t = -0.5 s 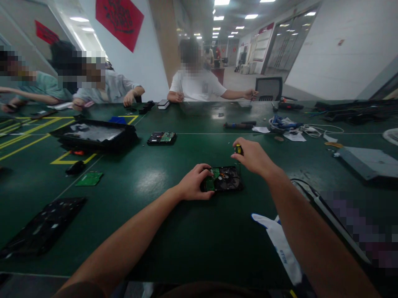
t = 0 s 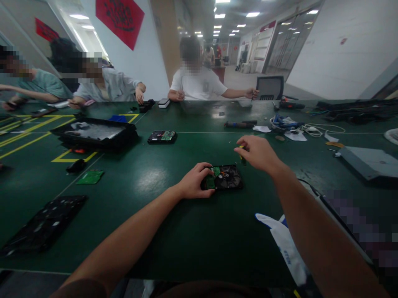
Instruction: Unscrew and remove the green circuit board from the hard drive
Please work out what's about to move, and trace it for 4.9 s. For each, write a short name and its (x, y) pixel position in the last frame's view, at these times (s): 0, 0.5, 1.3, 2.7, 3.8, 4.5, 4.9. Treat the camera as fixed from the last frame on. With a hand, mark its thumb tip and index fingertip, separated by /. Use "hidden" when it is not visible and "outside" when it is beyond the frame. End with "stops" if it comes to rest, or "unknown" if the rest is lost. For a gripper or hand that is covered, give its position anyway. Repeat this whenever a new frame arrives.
yellow and black screwdriver: (243, 156) (249, 142) (228, 150) (224, 148) (222, 148) (218, 150) (218, 153)
left hand: (213, 193)/(215, 174) (246, 230)/(253, 206) (262, 255)/(264, 226) (216, 190)/(216, 170) (216, 190)/(216, 170) (210, 178)/(216, 170) (210, 178)/(215, 170)
right hand: (236, 149)/(238, 146) (244, 130)/(246, 130) (227, 140)/(227, 141) (223, 147)/(220, 144) (220, 146)/(216, 141) (214, 142)/(214, 142) (216, 140)/(215, 144)

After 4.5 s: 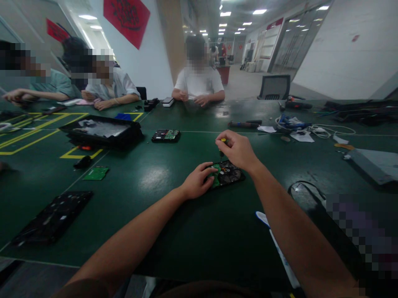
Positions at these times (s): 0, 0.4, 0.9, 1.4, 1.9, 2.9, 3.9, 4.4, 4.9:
left hand: (213, 178)/(219, 170) (213, 178)/(218, 170) (213, 178)/(217, 171) (213, 178)/(217, 171) (213, 178)/(217, 171) (207, 170)/(207, 166) (213, 176)/(210, 166) stops

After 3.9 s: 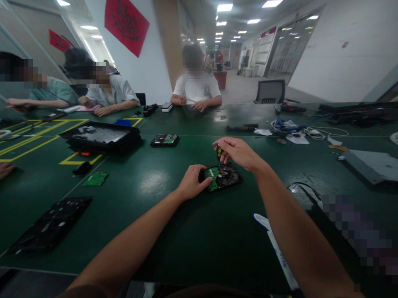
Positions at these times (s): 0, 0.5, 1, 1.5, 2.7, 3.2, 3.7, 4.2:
left hand: (211, 179)/(208, 169) (211, 179)/(208, 169) (210, 179)/(210, 169) (216, 193)/(214, 175) (214, 189)/(214, 171) stops
right hand: (217, 142)/(213, 147) (218, 144)/(218, 149) (219, 142)/(217, 146) (222, 140)/(218, 145) (225, 137)/(221, 141) (222, 140)/(223, 145) (223, 141)/(220, 145) (224, 139)/(217, 142)

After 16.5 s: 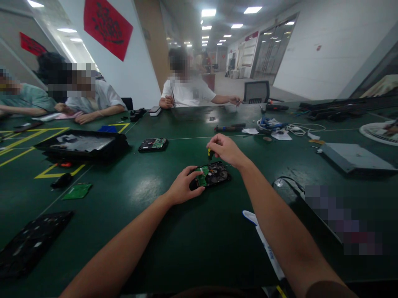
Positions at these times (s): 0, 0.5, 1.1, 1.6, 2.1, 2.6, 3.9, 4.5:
yellow and black screwdriver: (210, 156) (208, 151) (209, 150) (210, 147) stops
right hand: (208, 144)/(211, 145) (206, 142)/(208, 140) (207, 144)/(210, 141) (208, 146)/(209, 141) (209, 146)/(209, 141) (208, 145)/(209, 140) (207, 148)/(206, 137) (207, 147)/(208, 135)

